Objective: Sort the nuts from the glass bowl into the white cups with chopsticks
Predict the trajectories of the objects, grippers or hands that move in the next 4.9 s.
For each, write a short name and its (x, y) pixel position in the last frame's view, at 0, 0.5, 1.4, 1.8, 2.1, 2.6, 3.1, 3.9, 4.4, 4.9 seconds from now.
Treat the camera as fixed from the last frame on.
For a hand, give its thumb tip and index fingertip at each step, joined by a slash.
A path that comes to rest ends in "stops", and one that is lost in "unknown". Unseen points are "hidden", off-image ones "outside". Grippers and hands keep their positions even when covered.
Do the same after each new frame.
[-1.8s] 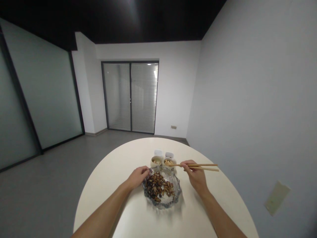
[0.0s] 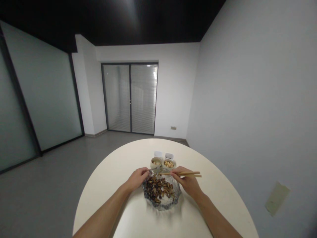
pair of wooden chopsticks: (180, 174) (183, 172) (194, 163) (188, 164) (188, 165) (182, 170) (174, 180) (176, 177) (179, 173) (178, 174)
small dark nut: hidden (158, 169) (171, 155) (170, 157) hidden hidden hidden hidden hidden hidden
right hand: (171, 173)/(170, 174) (175, 171)/(173, 171) (185, 158)/(183, 158) (180, 161)/(179, 160) (179, 161)/(178, 161) (175, 169)/(174, 171) (168, 181)/(167, 181) (168, 178)/(168, 179) (172, 172)/(171, 172) (170, 175)/(169, 175)

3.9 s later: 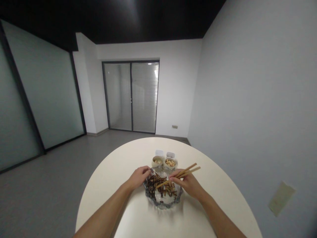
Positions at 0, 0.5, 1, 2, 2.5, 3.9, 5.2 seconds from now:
pair of wooden chopsticks: (178, 177) (181, 172) (180, 174) (195, 165) (193, 164) (175, 178) (176, 178)
right hand: (170, 177)/(169, 178) (174, 171)/(173, 171) (172, 174)/(171, 174) (185, 161)/(184, 160) (184, 161)/(183, 160) (168, 178)/(168, 179) (170, 179)/(169, 179)

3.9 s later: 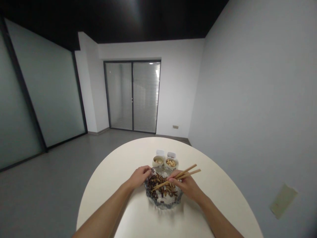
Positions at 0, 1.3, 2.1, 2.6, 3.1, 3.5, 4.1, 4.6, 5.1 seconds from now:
pair of wooden chopsticks: (176, 178) (177, 178) (182, 173) (187, 159) (181, 145) (176, 150) (181, 155) (177, 170) (180, 169)
small dark nut: hidden hidden (156, 182) (161, 162) (161, 149) (160, 154) hidden hidden hidden
right hand: (169, 178)/(168, 180) (171, 179)/(170, 180) (174, 173)/(173, 172) (178, 158)/(177, 157) (174, 144)/(173, 144) (170, 148)/(170, 148) (173, 155)/(172, 156) (171, 169)/(170, 170) (172, 169)/(170, 169)

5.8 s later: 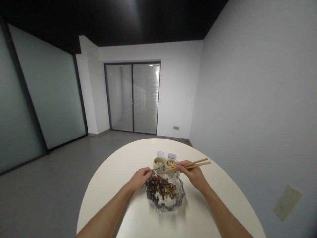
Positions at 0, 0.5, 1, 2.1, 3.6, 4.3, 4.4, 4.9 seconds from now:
pair of wooden chopsticks: (184, 167) (183, 168) (180, 171) (196, 162) (181, 171) (181, 171) (182, 170) (186, 167)
right hand: (177, 165)/(176, 165) (176, 167)/(176, 168) (173, 170)/(172, 170) (187, 158)/(186, 158) (175, 171)/(174, 172) (173, 172)/(172, 172) (174, 171)/(173, 171) (179, 166)/(178, 166)

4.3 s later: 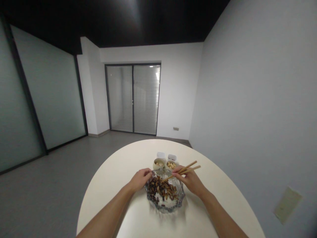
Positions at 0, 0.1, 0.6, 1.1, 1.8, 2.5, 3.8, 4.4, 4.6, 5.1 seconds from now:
pair of wooden chopsticks: (181, 172) (181, 172) (186, 168) (195, 165) (198, 163) (185, 171) (198, 164) (196, 165) (196, 164) (189, 167)
small dark nut: hidden hidden (162, 173) (173, 157) hidden hidden hidden hidden hidden hidden
right hand: (173, 174)/(172, 173) (174, 173)/(173, 172) (179, 167)/(178, 167) (186, 162)/(185, 162) (186, 161)/(185, 162) (179, 171)/(178, 172) (188, 160)/(188, 160) (186, 161)/(185, 161) (186, 161)/(185, 161) (182, 166)/(181, 167)

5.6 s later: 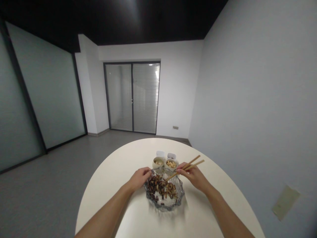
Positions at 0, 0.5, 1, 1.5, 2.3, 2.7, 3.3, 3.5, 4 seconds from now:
pair of wooden chopsticks: (184, 169) (188, 167) (196, 162) (194, 163) (181, 169) stops
right hand: (177, 170)/(176, 170) (179, 168)/(178, 168) (188, 160)/(186, 160) (184, 161)/(183, 161) (175, 169)/(176, 171) stops

